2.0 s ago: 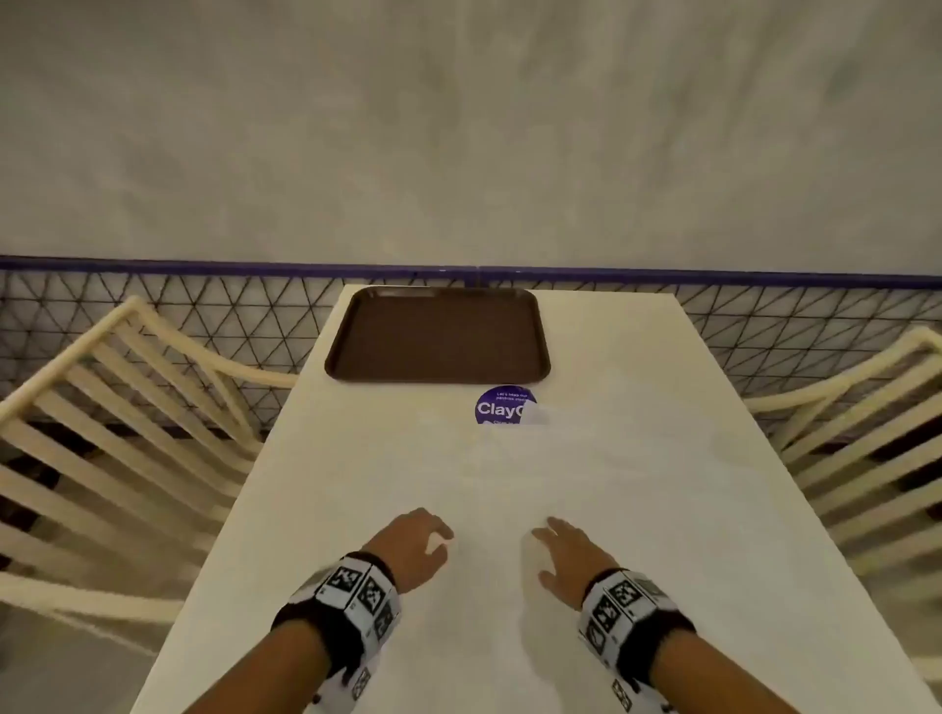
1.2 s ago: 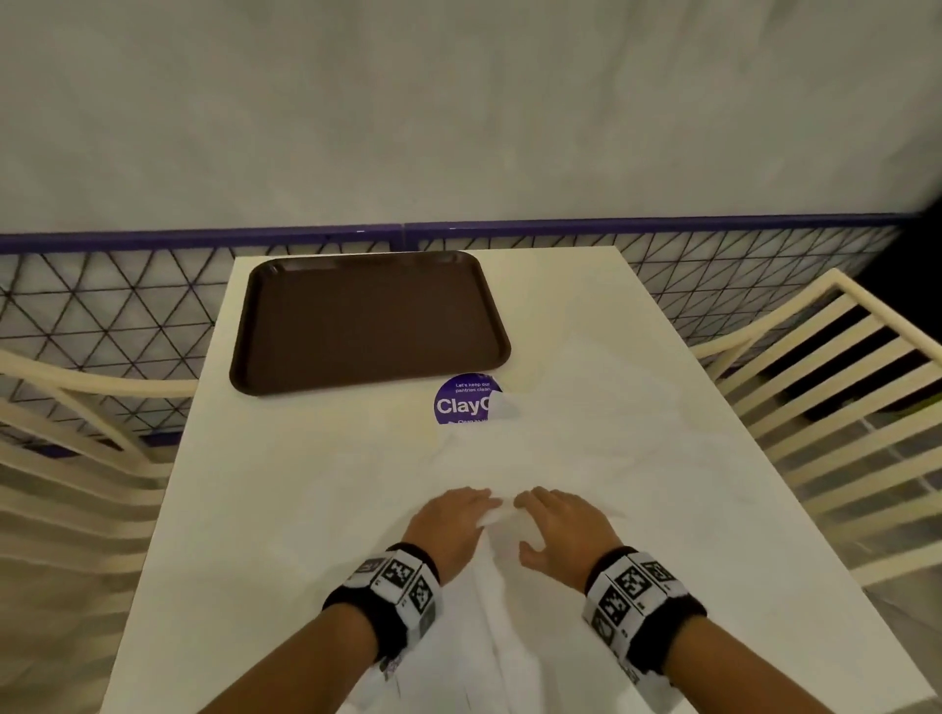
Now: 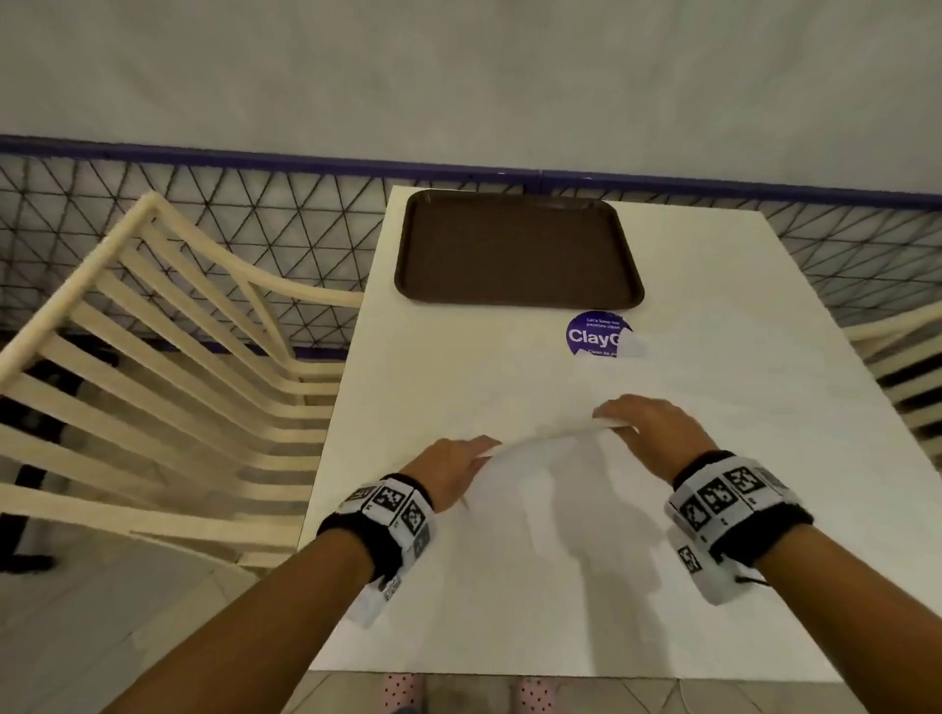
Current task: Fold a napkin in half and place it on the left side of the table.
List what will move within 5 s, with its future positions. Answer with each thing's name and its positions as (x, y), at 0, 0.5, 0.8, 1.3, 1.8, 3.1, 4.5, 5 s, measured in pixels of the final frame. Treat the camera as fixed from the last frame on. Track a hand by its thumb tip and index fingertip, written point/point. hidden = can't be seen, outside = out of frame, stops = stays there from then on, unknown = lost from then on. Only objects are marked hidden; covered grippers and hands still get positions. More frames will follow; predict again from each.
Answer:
white paper napkin: (542, 459) (640, 491) (639, 500) (584, 421) (423, 527) (423, 480) stops
left hand: (489, 455)/(503, 445) (586, 495)/(598, 468) (587, 502)/(592, 488) (533, 395)/(531, 393) (367, 536)/(354, 536) (355, 479)/(340, 486) (353, 497)/(344, 510) (354, 492)/(343, 502)
right hand: (611, 419)/(590, 415) (705, 501)/(686, 480) (689, 516)/(680, 509) (654, 415)/(638, 412) (493, 510)/(496, 515) (489, 471)/(501, 476) stops

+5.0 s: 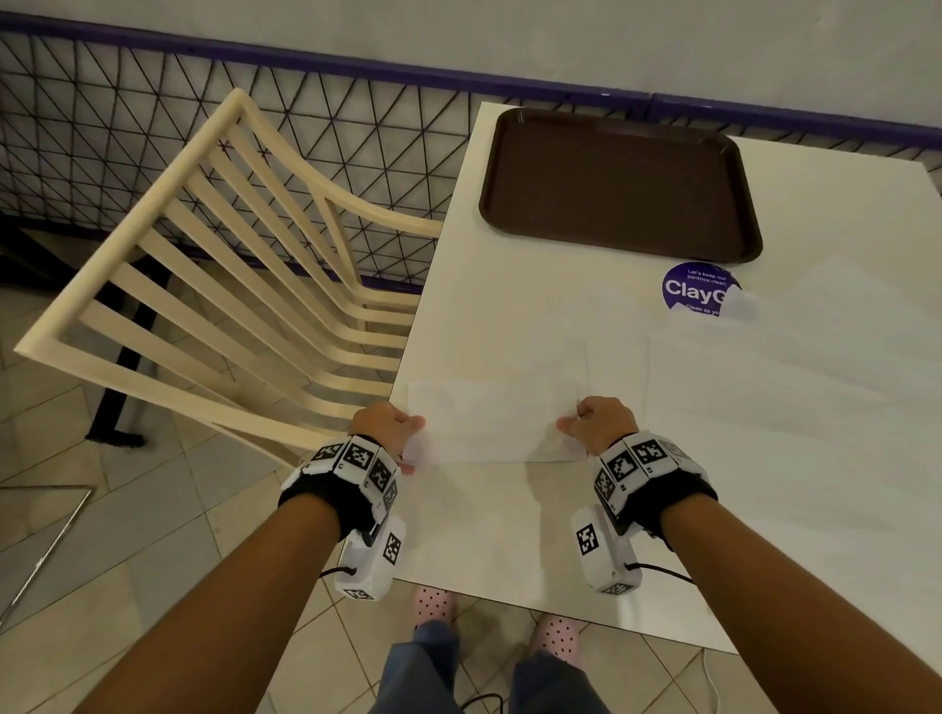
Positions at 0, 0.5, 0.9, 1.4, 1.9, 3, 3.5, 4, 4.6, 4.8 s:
white paper napkin: (492, 421) (494, 420) (500, 422) (495, 422) (492, 431) (491, 425) (480, 379) (501, 331) stops
left hand: (424, 418)/(412, 426) (422, 415)/(403, 403) (456, 422)/(471, 392) (489, 442)/(468, 394) (495, 446)/(468, 398) (445, 501)/(431, 487) (471, 438)/(462, 395) (478, 375)/(480, 345) (615, 401)/(609, 376) (673, 413)/(653, 379)
right hand: (561, 419)/(575, 424) (559, 419)/(567, 420) (559, 415)/(570, 428) (563, 409)/(573, 409) (494, 479)/(505, 438) (538, 485)/(519, 443) (505, 438)/(501, 400) (527, 379)/(525, 348) (760, 425)/(779, 414) (790, 430)/(827, 424)

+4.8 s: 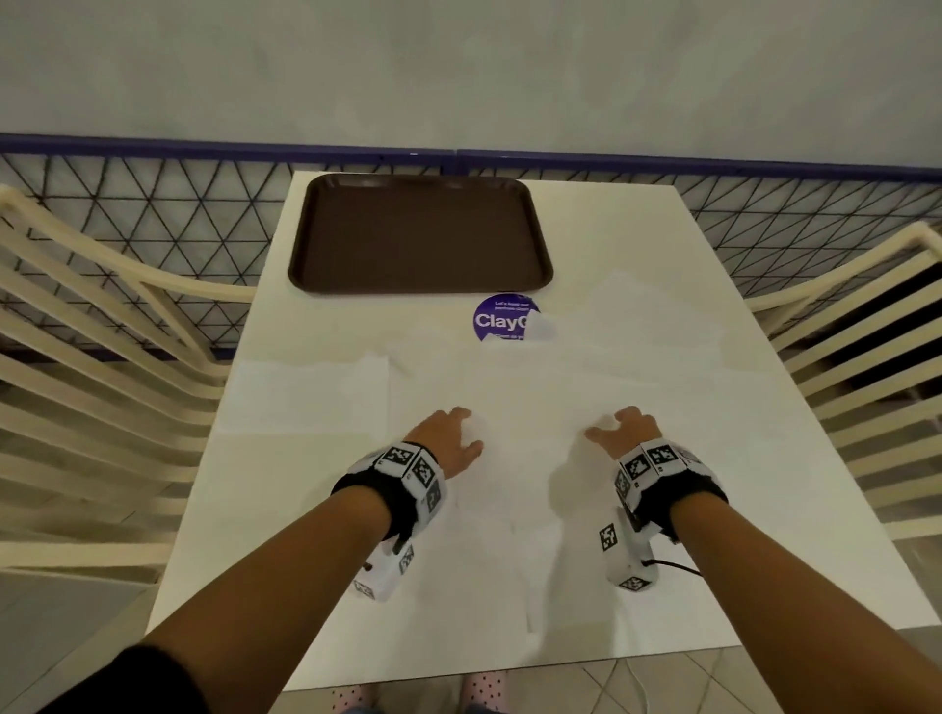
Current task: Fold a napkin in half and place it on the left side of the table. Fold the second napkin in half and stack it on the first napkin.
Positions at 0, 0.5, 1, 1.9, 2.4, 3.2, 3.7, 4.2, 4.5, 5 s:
white paper napkin: (533, 415) (533, 393) (371, 412) (311, 591) (302, 533) (308, 545) (308, 546) (306, 544) stops
left hand: (480, 441)/(467, 410) (482, 422)/(444, 384) (287, 401)/(294, 397) (227, 572)/(253, 570) (251, 563)/(197, 605) (252, 562)/(208, 600) (243, 556)/(199, 593) (242, 562)/(200, 592) (243, 561)/(216, 568) (287, 555)/(313, 516)
right hand: (587, 432)/(620, 419) (581, 396)/(602, 371) (430, 358)/(422, 333) (385, 557)/(374, 542) (376, 526)/(389, 511) (372, 515)/(387, 503) (375, 506)/(398, 506) (374, 506)/(401, 512) (371, 504)/(401, 502) (366, 501)/(397, 475)

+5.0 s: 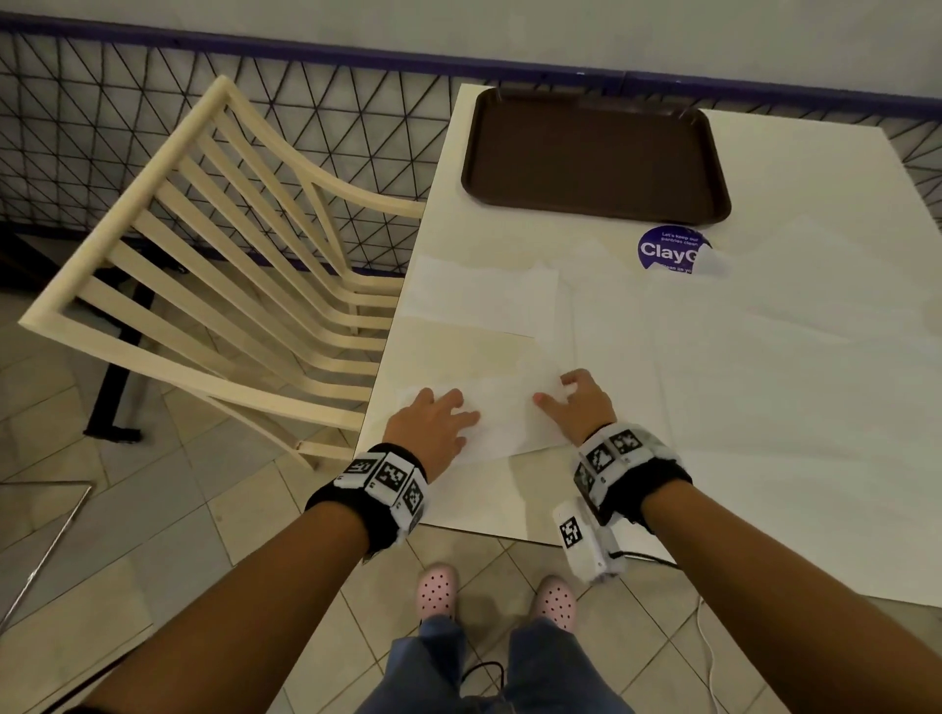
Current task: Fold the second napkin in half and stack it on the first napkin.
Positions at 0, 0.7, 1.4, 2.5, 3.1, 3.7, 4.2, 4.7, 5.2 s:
white paper napkin: (486, 415) (486, 415) (479, 424) (481, 399) (481, 211) (481, 288) (477, 298) stops
left hand: (467, 424)/(486, 398) (466, 455)/(486, 412) (425, 501)/(413, 502) (448, 438)/(460, 413) (400, 230)/(432, 201) (393, 345)/(422, 318) (421, 341)/(420, 330) (498, 334)/(481, 339) (647, 386)/(656, 361)
right hand: (536, 393)/(558, 379) (542, 472)/(552, 429) (508, 470)/(507, 429) (525, 451)/(523, 430) (548, 203)/(523, 187) (532, 385)/(513, 347) (525, 332)/(504, 317) (622, 361)/(626, 338) (676, 416)/(697, 400)

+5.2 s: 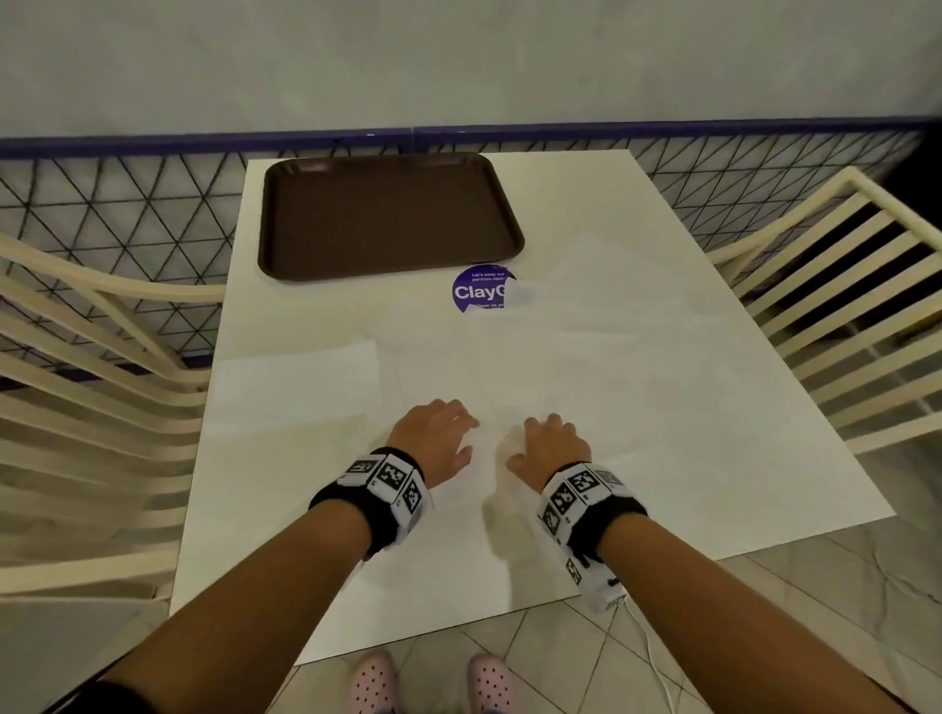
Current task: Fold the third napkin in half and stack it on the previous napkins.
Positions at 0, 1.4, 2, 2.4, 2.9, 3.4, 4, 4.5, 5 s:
white paper napkin: (497, 423) (263, 415) (332, 564) (324, 524) (321, 528) (322, 527) (324, 527) (306, 537) (323, 529)
left hand: (476, 435)/(482, 405) (155, 405)/(171, 381) (262, 588)/(271, 585) (258, 552)/(251, 559) (258, 551)/(216, 576) (260, 550)/(229, 575) (274, 546)/(310, 499) (316, 551)/(309, 506) (315, 568)/(306, 523)
right hand: (513, 452)/(531, 429) (332, 349)/(340, 339) (404, 532)/(408, 527) (390, 499)/(403, 483) (387, 494)/(409, 492) (385, 492)/(405, 478) (387, 488)/(408, 473) (324, 561)/(316, 496) (405, 569)/(398, 515)

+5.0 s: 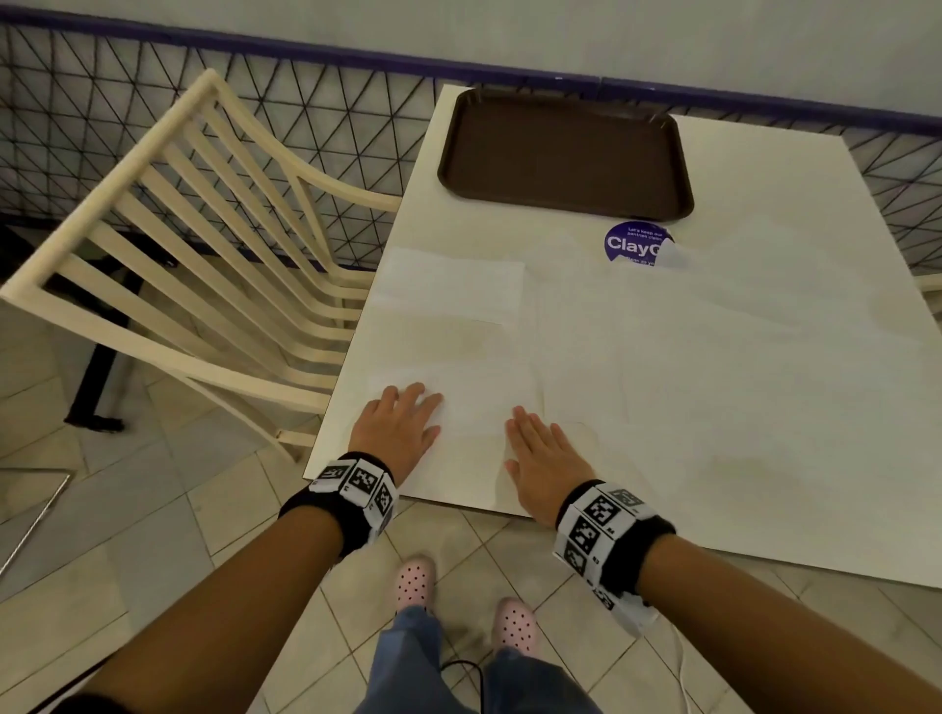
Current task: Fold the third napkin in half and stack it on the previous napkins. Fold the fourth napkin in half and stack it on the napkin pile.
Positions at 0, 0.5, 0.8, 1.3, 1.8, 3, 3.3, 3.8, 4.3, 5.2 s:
white paper napkin: (449, 400) (450, 403) (450, 403) (445, 401) (446, 390) (451, 275) stops
white paper napkin: hidden hidden hidden hidden hidden hidden hidden hidden (593, 334) (567, 332)
left hand: (432, 432)/(431, 396) (449, 481)/(425, 474) (387, 478)/(362, 450) (448, 438)/(448, 392) (381, 467)/(408, 429) (361, 318)/(387, 299) (352, 331)/(381, 302) (416, 305)/(395, 335) (552, 336)/(546, 327) (547, 333)/(509, 311)
right hand: (509, 457)/(510, 414) (504, 452)/(496, 416) (508, 445)/(499, 426) (498, 441)/(497, 426) (477, 409)/(478, 386) (503, 313)/(474, 276) (499, 312)/(472, 275) (474, 324)/(479, 298) (617, 358)/(636, 350) (586, 273)/(587, 265)

